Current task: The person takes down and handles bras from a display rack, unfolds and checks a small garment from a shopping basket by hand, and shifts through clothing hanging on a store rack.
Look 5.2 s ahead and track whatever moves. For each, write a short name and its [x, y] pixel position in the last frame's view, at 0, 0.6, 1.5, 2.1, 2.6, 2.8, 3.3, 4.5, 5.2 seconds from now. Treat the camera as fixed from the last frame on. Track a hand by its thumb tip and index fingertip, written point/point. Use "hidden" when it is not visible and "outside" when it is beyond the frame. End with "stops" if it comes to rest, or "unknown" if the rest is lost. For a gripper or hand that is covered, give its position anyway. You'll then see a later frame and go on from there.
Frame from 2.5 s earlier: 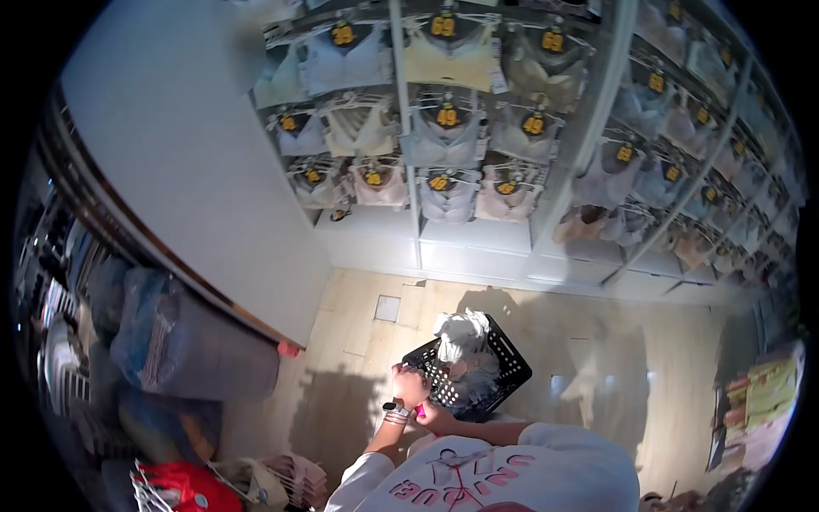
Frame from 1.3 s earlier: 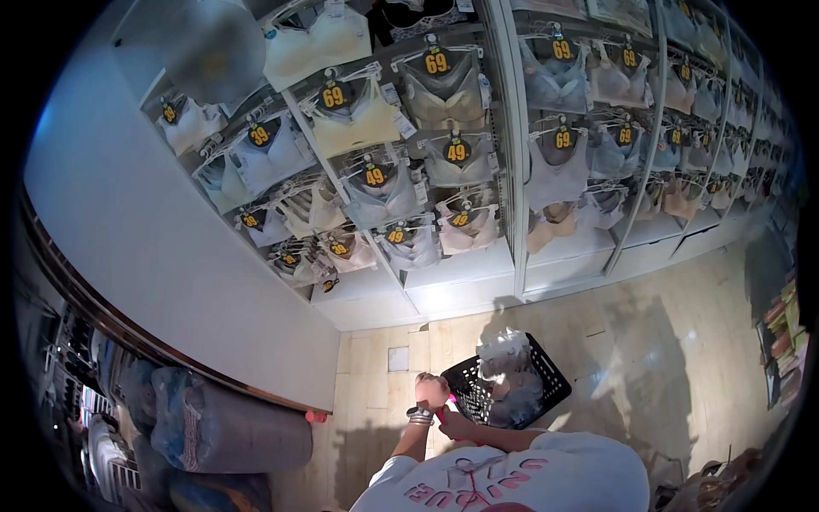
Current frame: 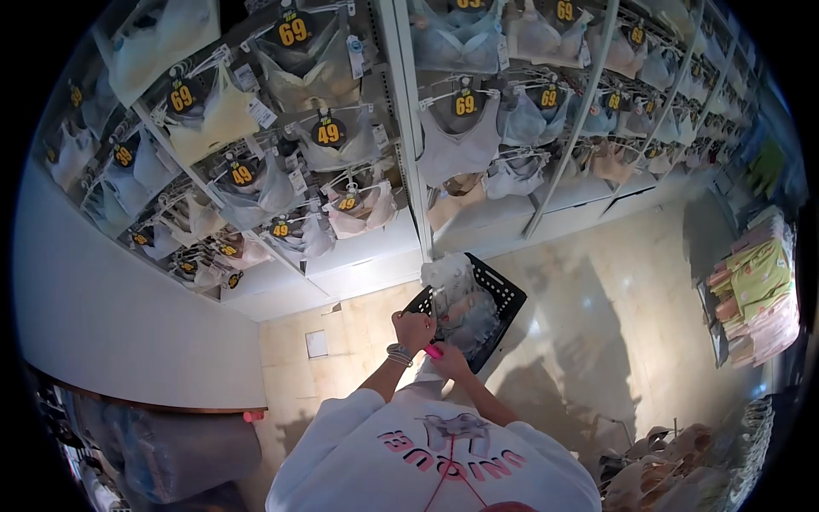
black shopping basket with pink handle: [466, 314] [489, 282] [518, 264] [538, 259] [555, 255] [557, 252] [560, 244] stops
pale lavender vest-style bra: [457, 148] [457, 148] [457, 148] [457, 148] [463, 147] [465, 153] [474, 176] [464, 169] [476, 164]
left hand: [434, 321]/[427, 328] [463, 274]/[460, 278] [502, 250]/[498, 251] [471, 199]/[470, 197] [446, 155]/[434, 155] [451, 159]/[440, 162] [458, 161]/[453, 156] [442, 157]/[441, 158] [458, 155]/[456, 152]
right hand: [431, 358]/[432, 350] [454, 311]/[460, 307] [490, 282]/[495, 281] [499, 276]/[499, 273] [521, 267]/[522, 266] [526, 265]/[528, 264] [506, 192]/[510, 187] [508, 158]/[496, 156] [509, 159]/[498, 163]

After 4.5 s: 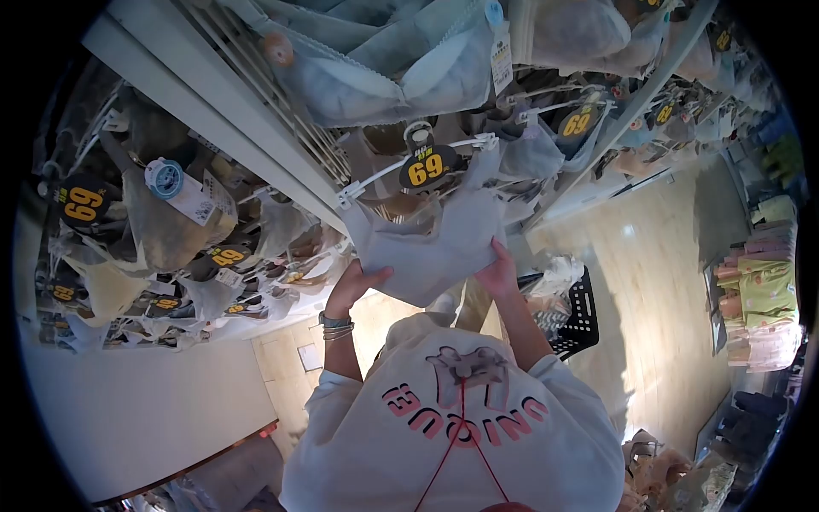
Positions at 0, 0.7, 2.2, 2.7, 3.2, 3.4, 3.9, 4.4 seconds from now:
black shopping basket with pink handle: [558, 314] [558, 314] [558, 314] [561, 319] [571, 331] [577, 333] [605, 326] [625, 299]
pale lavender vest-style bra: [429, 259] [448, 248] [441, 214] [430, 212] stops
left hand: [390, 270]/[391, 258] [413, 264]/[413, 245] [397, 231]/[389, 221] [441, 279]/[426, 259] [546, 339]/[543, 337] [550, 339]/[544, 338] [587, 327]/[581, 326] [615, 330]/[604, 324]
right hand: [496, 237]/[479, 228] [499, 241]/[482, 234] [488, 261]/[486, 257] [516, 335]/[527, 330] [522, 372]/[526, 368] [523, 369]/[526, 364] [564, 354]/[568, 352] [598, 348]/[606, 349]

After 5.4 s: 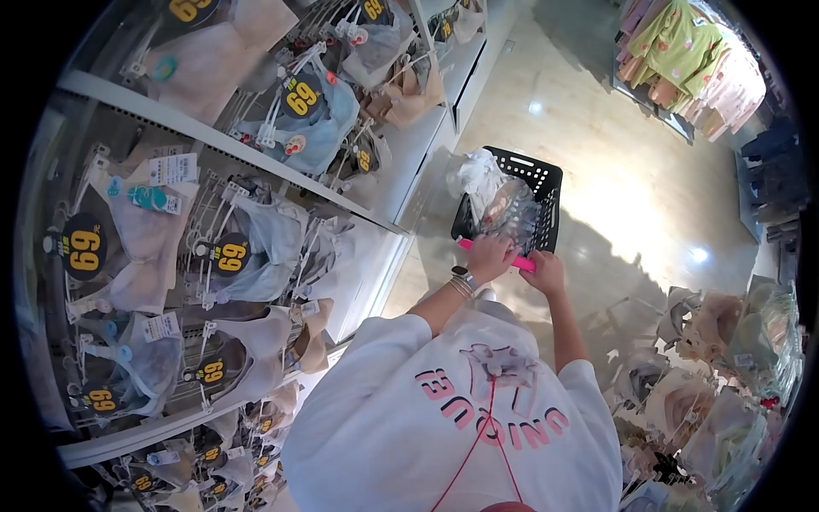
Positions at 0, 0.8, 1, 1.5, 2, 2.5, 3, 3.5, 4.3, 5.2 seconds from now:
black shopping basket with pink handle: [509, 207] [491, 164] [489, 159] [490, 147] stops
light grey bra: [376, 164] [376, 154] [381, 153] [408, 161] [407, 163] [406, 160] [399, 162] [385, 166] [394, 176] [383, 170]
left hand: [520, 252]/[510, 249] [396, 167]/[377, 160] [395, 166]/[387, 170] [405, 167]/[406, 170] [404, 156]/[407, 163] [401, 173]/[400, 176] [389, 159]/[385, 157] [408, 199]/[413, 206] [410, 203]/[411, 210] [406, 208]/[411, 219]
right hand: [524, 270]/[532, 260] [527, 255]/[533, 243] [530, 250]/[533, 239] [496, 168]/[502, 159] [424, 168]/[423, 176] [430, 161]/[429, 165] [418, 170]/[416, 172] [409, 160]/[405, 167] [418, 168]/[416, 175] [405, 169]/[402, 169]

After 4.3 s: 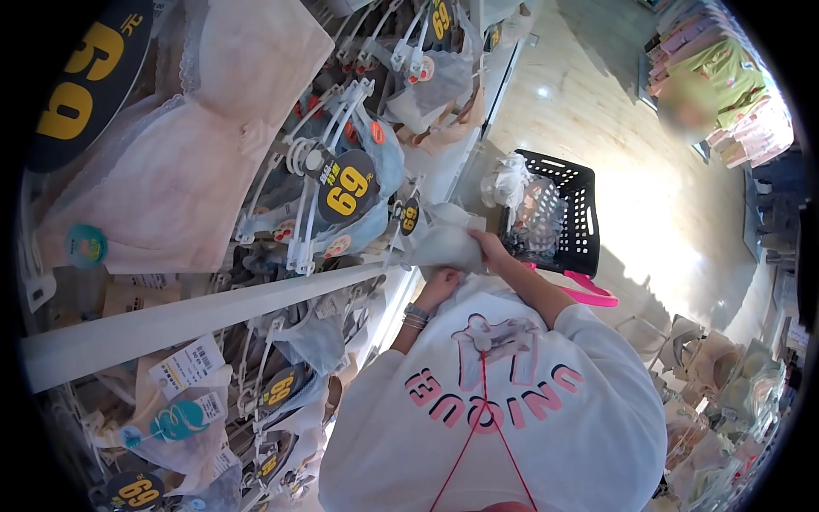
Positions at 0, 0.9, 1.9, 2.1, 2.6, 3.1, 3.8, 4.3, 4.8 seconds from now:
black shopping basket with pink handle: [553, 215] [553, 215] [553, 215] [553, 215] [553, 215] [559, 214] [574, 180] [595, 147] [604, 136]
light grey bra: [444, 242] [433, 235] [440, 248] [437, 250] [422, 238] [429, 231] [423, 219] stops
left hand: [461, 273]/[458, 276] [454, 275]/[458, 285] [415, 257]/[410, 254] [415, 259]/[415, 256] [414, 259]/[403, 256] [416, 245]/[417, 247] [482, 248]/[484, 252] [611, 183]/[603, 183] [612, 169]/[600, 174]
right hand: [470, 231]/[464, 233] [458, 236]/[452, 231] [467, 250]/[467, 253] [466, 251]/[467, 255] [483, 240]/[477, 241] [578, 276]/[581, 283] [591, 218]/[593, 234] [591, 185]/[592, 193] [614, 171]/[610, 187]

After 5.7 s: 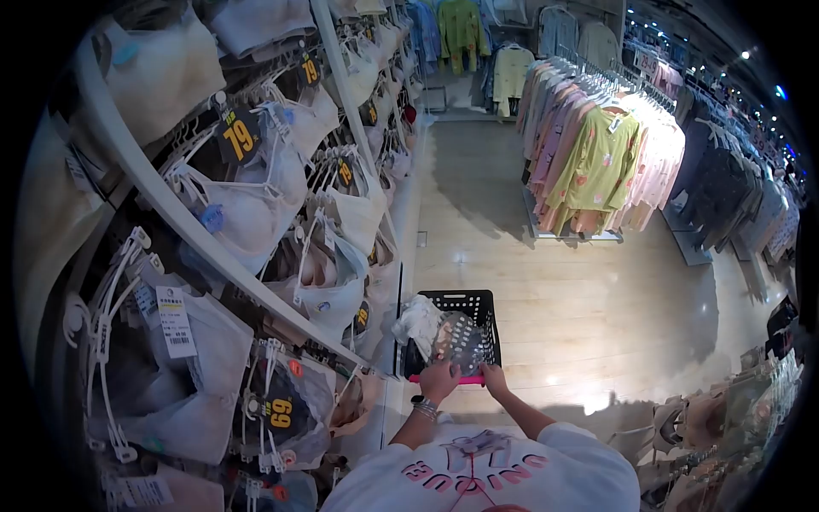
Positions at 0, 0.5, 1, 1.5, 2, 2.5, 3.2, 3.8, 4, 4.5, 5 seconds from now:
black shopping basket with pink handle: [453, 335] [452, 300] [472, 261] [480, 233] [474, 218] [462, 215] [457, 207] [460, 197] stops
left hand: [458, 367]/[449, 373] [453, 324]/[446, 325] [469, 272]/[463, 272] [481, 243]/[475, 247] [484, 224]/[477, 228] [374, 163]/[368, 158] [335, 176]/[330, 174] [335, 173]/[328, 168] [332, 173]/[327, 168] [323, 172]/[318, 168] [324, 174]/[313, 166]
right hand: [481, 362]/[478, 376] [479, 330]/[475, 342] [488, 290]/[485, 298] [497, 254]/[494, 264] [500, 235]/[496, 243] [500, 217]/[496, 226] [501, 201]/[497, 208] [497, 191]/[494, 197] stops

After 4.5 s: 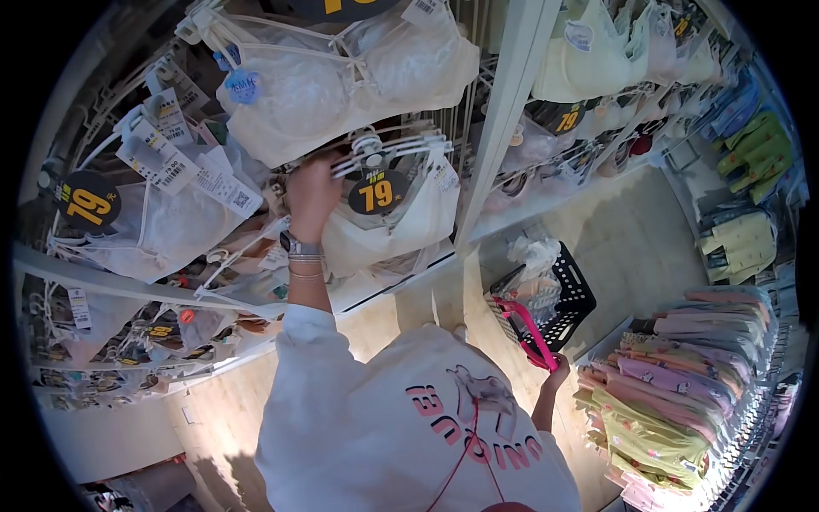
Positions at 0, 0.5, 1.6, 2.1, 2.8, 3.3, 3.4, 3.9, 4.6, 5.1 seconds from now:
left hand: [337, 170]/[339, 155] [345, 169]/[337, 146] [342, 152]/[343, 132] [339, 168]/[335, 144] [374, 259]/[360, 256] [372, 267]/[385, 268] [375, 271]/[390, 269] [372, 280]/[386, 277] [369, 272]/[384, 256] [368, 267]/[369, 259]
right hand: [562, 356]/[553, 353] [563, 357]/[553, 353] [562, 358]/[554, 354] [564, 358]/[555, 353] [565, 354]/[558, 353] [476, 268]/[472, 261] [450, 261]/[438, 259] [431, 238]/[425, 238] [446, 250]/[437, 236] [431, 248]/[439, 235]

